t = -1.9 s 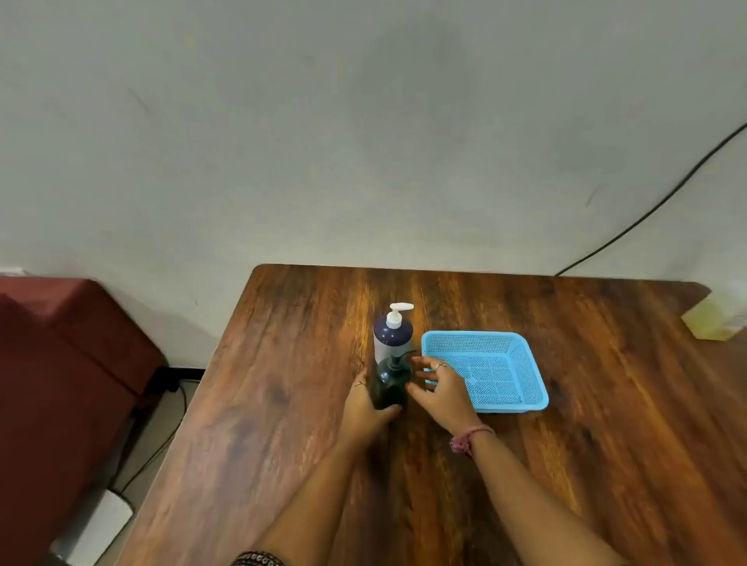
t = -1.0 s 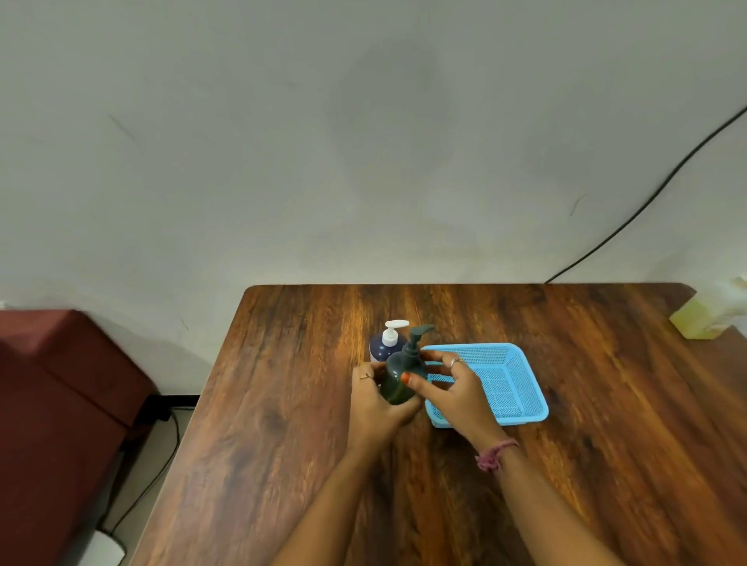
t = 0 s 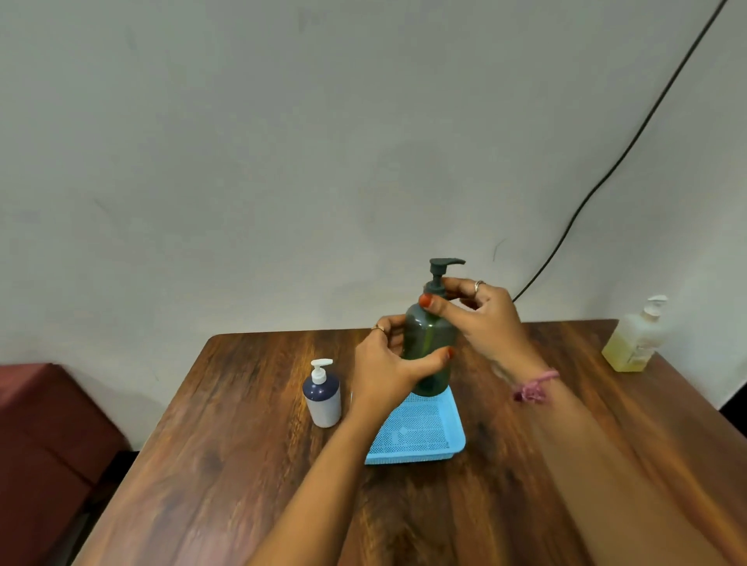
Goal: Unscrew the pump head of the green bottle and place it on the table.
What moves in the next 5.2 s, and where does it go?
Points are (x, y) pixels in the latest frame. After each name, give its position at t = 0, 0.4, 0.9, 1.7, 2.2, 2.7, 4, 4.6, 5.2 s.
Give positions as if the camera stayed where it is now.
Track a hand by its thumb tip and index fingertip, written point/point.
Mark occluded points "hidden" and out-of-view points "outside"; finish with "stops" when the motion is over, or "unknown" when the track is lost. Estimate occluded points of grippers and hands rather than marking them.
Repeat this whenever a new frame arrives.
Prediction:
green bottle: (428, 345) (470, 324) (491, 316) (495, 317) (494, 325) (490, 335) (423, 386) (420, 388) (375, 451)
dark green pump head with yellow tube: (435, 287) (484, 260) (497, 252) (501, 245) (499, 256) (499, 263) (517, 250) (498, 258) (481, 406)
left hand: (450, 356)/(417, 322) (484, 328)/(446, 291) (501, 318)/(461, 282) (505, 318)/(461, 281) (505, 327)/(460, 288) (501, 336)/(455, 296) (439, 398)/(399, 354) (436, 398)/(397, 359) (390, 470)/(363, 431)
right hand: (421, 297)/(424, 288) (455, 261)/(469, 244) (487, 258)/(479, 221) (481, 255)/(504, 203) (488, 261)/(497, 211) (475, 274)/(488, 226) (500, 254)/(518, 216) (483, 263)/(503, 224) (468, 412)/(498, 380)

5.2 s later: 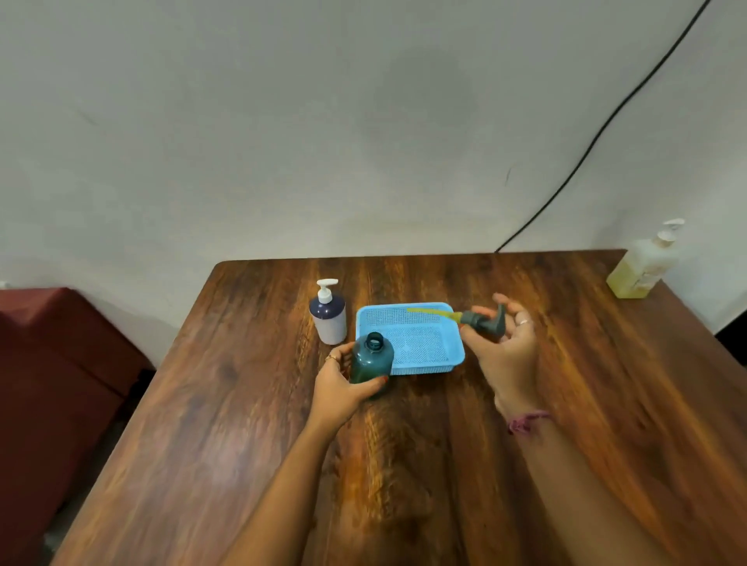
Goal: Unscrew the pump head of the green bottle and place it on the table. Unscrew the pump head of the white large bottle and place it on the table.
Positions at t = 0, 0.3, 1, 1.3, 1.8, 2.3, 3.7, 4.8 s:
green bottle: (371, 362) (363, 392) (372, 406) (368, 404) (370, 411) stops
dark green pump head with yellow tube: (472, 320) (441, 409) (411, 448) (407, 446) (397, 434) stops
large white bottle: (640, 270) (640, 270) (640, 270) (640, 270) (640, 270) (640, 270) (640, 276) (487, 262)
white pump head with tube: (666, 236) (666, 236) (666, 236) (666, 236) (666, 236) (666, 236) (653, 244) (495, 200)
left hand: (385, 380)/(362, 348) (377, 416)/(356, 384) (385, 431)/(364, 395) (385, 429)/(357, 385) (376, 353)/(367, 334) (508, 306)/(491, 284) (656, 283)/(622, 262) (499, 264)/(465, 237)
right hand: (460, 329)/(492, 300) (429, 417)/(444, 399) (402, 457)/(415, 441) (391, 447)/(411, 435) (476, 401)/(479, 399) (589, 318)/(591, 314) (647, 248)/(653, 244) (483, 209)/(495, 200)

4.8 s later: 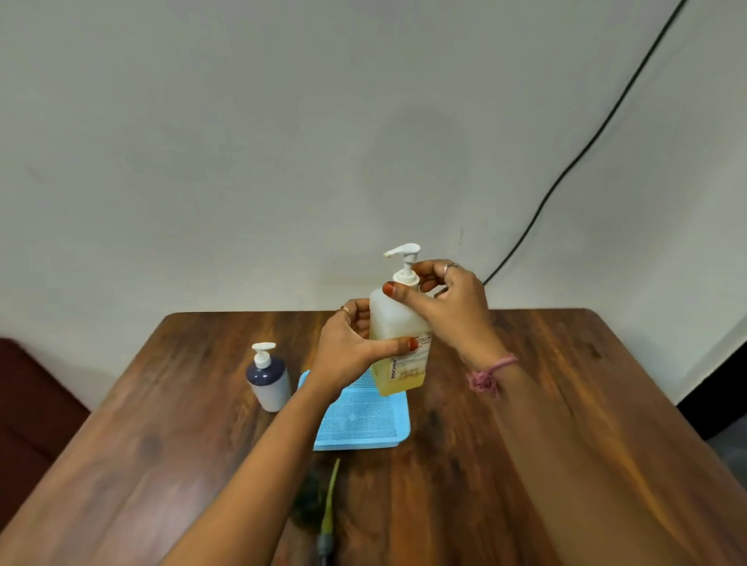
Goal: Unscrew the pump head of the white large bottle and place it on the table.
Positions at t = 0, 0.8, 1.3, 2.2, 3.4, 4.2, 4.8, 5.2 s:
large white bottle: (399, 338) (316, 356) (328, 350) (308, 341) (294, 351) (287, 359) (300, 378) (300, 375)
white pump head with tube: (406, 272) (300, 281) (318, 270) (289, 263) (277, 270) (267, 278) (290, 299) (283, 299)
left hand: (411, 342)/(381, 307) (314, 364)/(290, 318) (328, 355)/(302, 311) (304, 344)/(281, 304) (289, 356)/(264, 313) (282, 365)/(257, 319) (295, 392)/(277, 334) (293, 391)/(274, 335)
right hand: (387, 283)/(407, 272) (270, 296)/(312, 286) (291, 302)/(308, 259) (271, 286)/(315, 205) (258, 284)/(301, 222) (238, 291)/(295, 231) (261, 321)/(315, 248) (253, 322)/(314, 244)

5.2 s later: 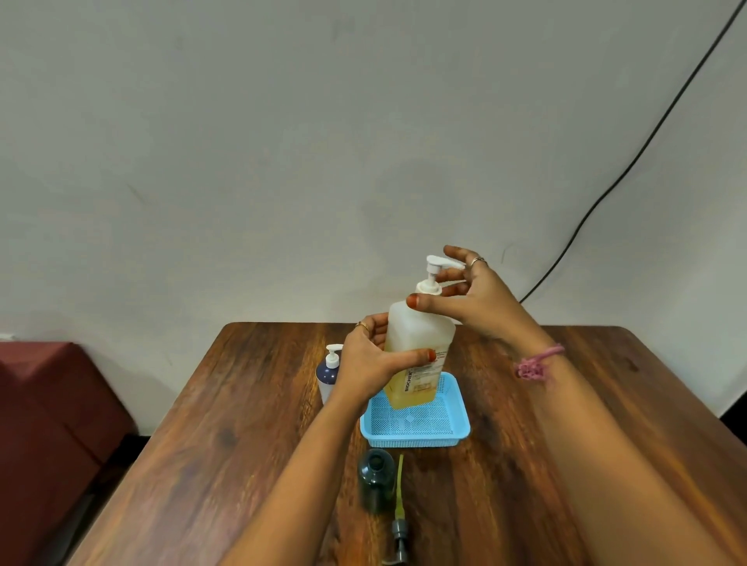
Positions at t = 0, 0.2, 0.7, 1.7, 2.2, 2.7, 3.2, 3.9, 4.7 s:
large white bottle: (418, 352) (418, 355) (408, 360) (394, 374) (396, 373) (426, 395) (466, 457) (465, 482) (464, 483)
white pump head with tube: (430, 282) (429, 281) (454, 255) (479, 231) (491, 235) (556, 354) (560, 499) (511, 541) (499, 450)
left hand: (433, 355)/(396, 320) (430, 358)/(395, 323) (421, 366)/(387, 330) (407, 380)/(374, 345) (409, 379)/(377, 344) (437, 406)/(407, 365) (475, 479)/(449, 430) (471, 508)/(445, 456) (397, 480)/(366, 433)
right hand: (411, 298)/(441, 245) (415, 293)/(445, 251) (446, 254)/(475, 223) (473, 225)/(505, 196) (485, 230)/(517, 205) (552, 352)/(596, 347) (547, 497)/(584, 495) (499, 554)/(512, 544) (451, 524)/(499, 486)

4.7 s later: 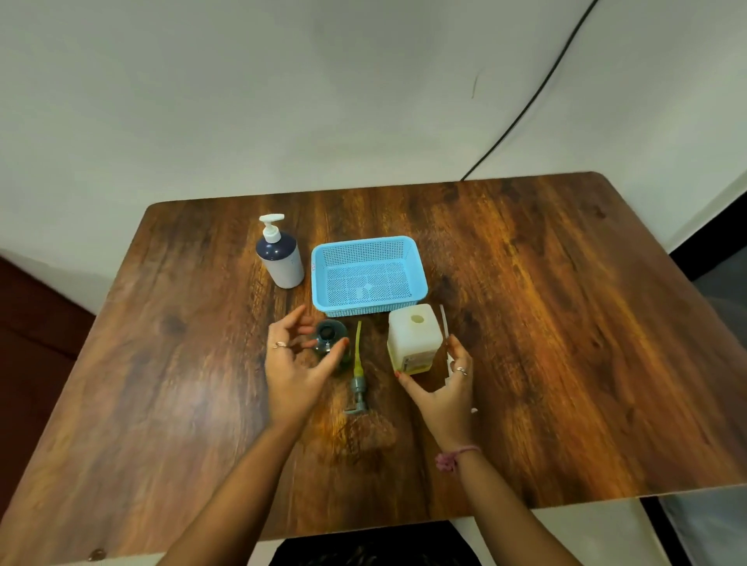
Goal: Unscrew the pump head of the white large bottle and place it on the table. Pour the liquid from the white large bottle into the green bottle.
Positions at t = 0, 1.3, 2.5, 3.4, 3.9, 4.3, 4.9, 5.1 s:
green bottle: (331, 344) (349, 270) (356, 35) (379, 29) (387, 33) (377, 31) (376, 37) (377, 37)
large white bottle: (413, 338) (426, 267) outside outside outside outside outside outside
left hand: (342, 346)/(304, 306) (374, 279)/(337, 237) (396, 35)/outside (426, 34)/outside (435, 39)/outside (423, 40)/outside (422, 44)/outside (424, 45)/outside
right hand: (400, 375)/(448, 336) (398, 282)/(437, 259) (447, 22)/outside outside outside outside outside outside

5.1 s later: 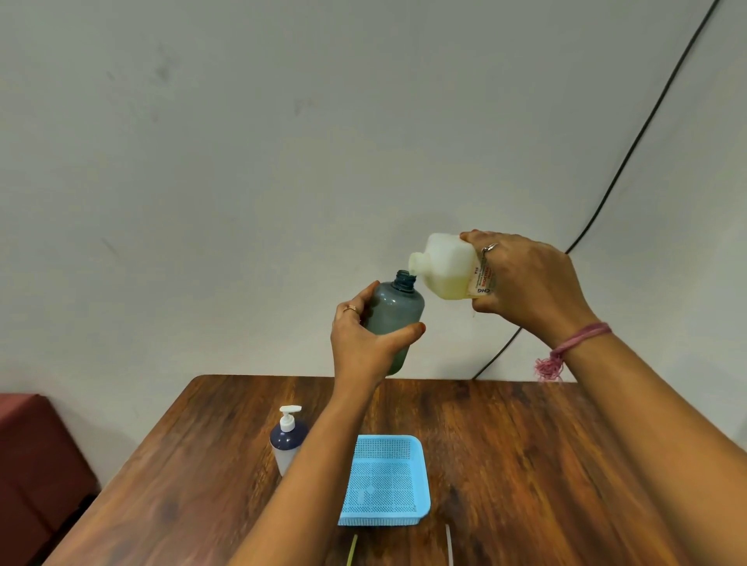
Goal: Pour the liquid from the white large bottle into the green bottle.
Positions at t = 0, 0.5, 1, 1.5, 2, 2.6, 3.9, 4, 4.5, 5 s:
large white bottle: (456, 267) (454, 266) (454, 267) (453, 266) (447, 258) stops
right hand: (479, 301)/(471, 238) (478, 301)/(468, 238) (480, 300)/(468, 238) (482, 296)/(467, 237) (476, 290)/(460, 231) stops

